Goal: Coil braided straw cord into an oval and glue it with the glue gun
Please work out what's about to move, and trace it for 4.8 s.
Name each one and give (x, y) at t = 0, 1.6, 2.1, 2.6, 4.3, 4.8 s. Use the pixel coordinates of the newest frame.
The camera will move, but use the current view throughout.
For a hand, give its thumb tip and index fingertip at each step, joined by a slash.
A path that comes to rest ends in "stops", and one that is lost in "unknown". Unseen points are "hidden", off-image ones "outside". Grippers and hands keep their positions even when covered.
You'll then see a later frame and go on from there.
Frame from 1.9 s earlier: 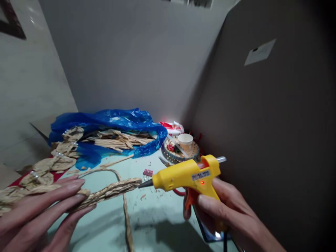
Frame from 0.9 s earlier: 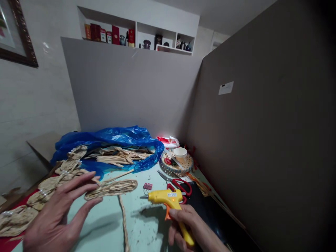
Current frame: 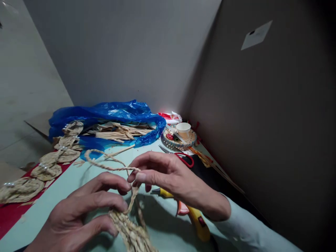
oval coil of braided straw cord: (131, 235) (146, 230) (145, 227) (137, 223) (147, 213) (145, 213)
left hand: (118, 212)/(121, 213) (120, 228)/(129, 211) unknown
right hand: (131, 175)/(130, 171) (160, 209)/(161, 188) (157, 215)/(159, 189) (169, 184)/(175, 155) (155, 219)/(154, 214) (173, 201)/(162, 203)

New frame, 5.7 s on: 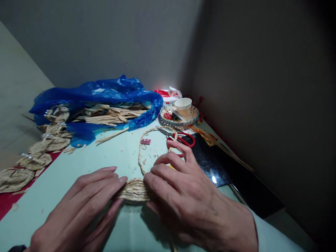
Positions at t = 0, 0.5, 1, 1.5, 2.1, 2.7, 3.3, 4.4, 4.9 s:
oval coil of braided straw cord: (134, 190) (134, 189) (134, 192) (135, 188) (135, 199) (142, 170) (135, 180) (120, 213) (116, 223)
left hand: (115, 198)/(127, 183) (119, 193)/(129, 176) (122, 197)/(131, 177) (126, 202)/(129, 174) (129, 200)/(139, 187) unknown
right hand: (154, 195)/(149, 189) (150, 196)/(148, 186) (146, 196)/(149, 192) (148, 192)/(150, 188) (144, 194)/(146, 197) (156, 175)/(154, 166) (153, 183)/(148, 173) (149, 198)/(136, 192) (146, 205)/(134, 196)

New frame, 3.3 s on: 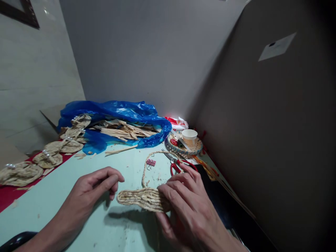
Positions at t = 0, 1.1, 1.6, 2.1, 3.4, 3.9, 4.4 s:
oval coil of braided straw cord: (144, 199) (128, 230) (123, 241) (131, 239) (127, 200) (125, 194) (133, 197)
left hand: (122, 175)/(120, 187) (131, 204)/(136, 222) (128, 226)/(133, 245) (123, 245)/(131, 234) (135, 207)/(134, 200) (135, 198)/(135, 187) (144, 201)/(142, 191)
right hand: (160, 206)/(158, 195) (155, 221)/(145, 212) (154, 226)/(143, 215) (164, 217)/(145, 215) (165, 201)/(162, 177) (162, 200)/(158, 180) (159, 201)/(154, 181)

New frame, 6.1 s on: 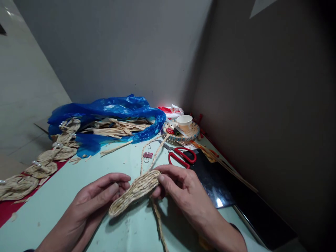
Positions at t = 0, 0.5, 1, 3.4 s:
oval coil of braided straw cord: (135, 193) (146, 184) (132, 213) (129, 206)
left hand: (122, 185)/(125, 179) (113, 173)/(114, 179) (121, 182)/(113, 201) (120, 209)/(134, 198)
right hand: (156, 173)/(149, 174) (162, 167)/(159, 170) (146, 187)/(142, 191) (143, 209)/(132, 198)

